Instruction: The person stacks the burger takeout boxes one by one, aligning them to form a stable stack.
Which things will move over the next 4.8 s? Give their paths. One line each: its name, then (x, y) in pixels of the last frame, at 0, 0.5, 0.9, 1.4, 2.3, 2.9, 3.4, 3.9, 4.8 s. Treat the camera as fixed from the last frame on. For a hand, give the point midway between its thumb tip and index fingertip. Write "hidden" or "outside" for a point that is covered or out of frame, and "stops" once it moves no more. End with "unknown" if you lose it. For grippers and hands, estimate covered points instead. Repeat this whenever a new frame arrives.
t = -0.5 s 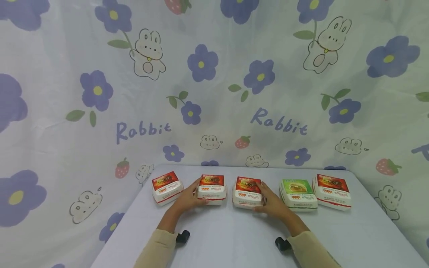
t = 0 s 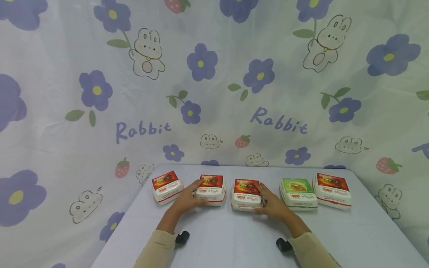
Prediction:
red and white burger box: (211, 189) (210, 187) (215, 182) (221, 180) (238, 184) stops
red and white burger box: (247, 194) (245, 196) (242, 197) (241, 199) (240, 207) stops
left hand: (199, 191) (198, 189) (203, 185) (209, 182) (227, 186) (229, 187) (229, 188) (225, 190) (180, 191)

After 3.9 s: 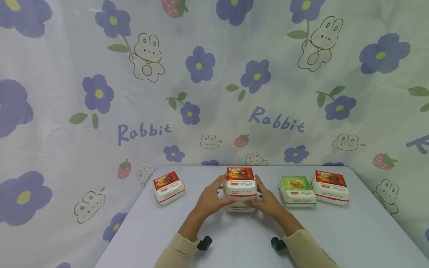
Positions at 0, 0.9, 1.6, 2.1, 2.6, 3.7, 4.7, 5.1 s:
red and white burger box: (169, 187) (169, 187) (170, 185) (169, 185) (169, 185) (181, 175) (205, 162) (218, 162)
left hand: (225, 188) (181, 190) (159, 189) (154, 189) (155, 191) (167, 181) (191, 165) (203, 167)
right hand: (244, 190) (244, 188) (244, 187) (244, 186) (243, 184) (242, 182) (243, 180) (243, 178)

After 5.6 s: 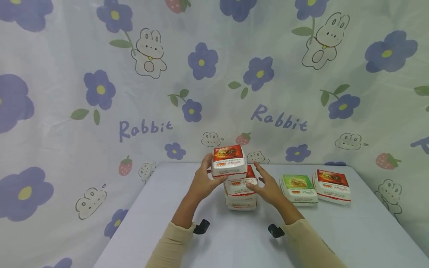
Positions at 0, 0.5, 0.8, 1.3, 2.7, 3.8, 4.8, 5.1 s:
red and white burger box: (229, 161) (236, 165) (239, 164) (241, 166) stops
left hand: (212, 165) (220, 168) (223, 168) (224, 170) (223, 180) (221, 177) (222, 169) (223, 170)
right hand: (243, 173) (244, 174) (246, 171) (247, 173) (249, 177) (255, 180) (297, 187) (290, 191)

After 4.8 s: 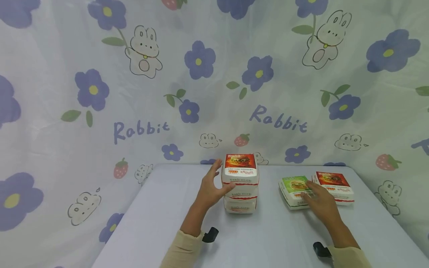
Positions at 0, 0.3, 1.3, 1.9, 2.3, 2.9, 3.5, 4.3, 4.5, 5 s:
green and white burger box: (296, 191) (291, 190) (287, 187) (290, 168) (288, 161) (279, 149) (262, 150) (250, 151) (248, 152) (245, 153)
left hand: (221, 172) (222, 173) (222, 172) (222, 170) (222, 169) (222, 167) (224, 166) (223, 160) stops
right hand: (297, 189) (290, 193) (287, 191) (290, 171) (288, 162) (279, 150) (263, 151) (250, 152) stops

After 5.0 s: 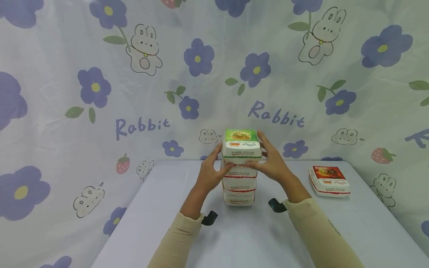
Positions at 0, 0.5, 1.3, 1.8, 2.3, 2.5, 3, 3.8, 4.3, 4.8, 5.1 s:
left hand: (221, 154) (219, 155) (218, 156) (218, 156) (218, 157) (218, 157) (216, 159) (215, 160) (217, 166) (221, 163) (222, 161)

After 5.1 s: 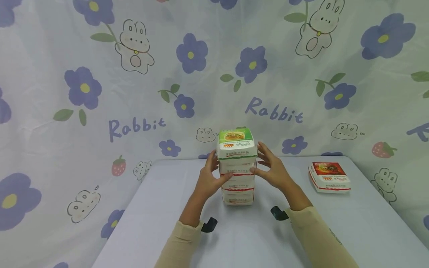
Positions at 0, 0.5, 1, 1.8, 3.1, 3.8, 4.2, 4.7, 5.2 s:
red and white burger box: (330, 177) (330, 177) (330, 177) (330, 177) (326, 177) (319, 177) (314, 177) (313, 178) (310, 177)
left hand: (219, 161) (218, 161) (217, 162) (215, 160) (216, 155) (214, 156) (213, 155) (215, 153) (216, 152)
right hand: (248, 156) (247, 156) (247, 156) (259, 158) (318, 172) (317, 179) (312, 182) (314, 183) (311, 180)

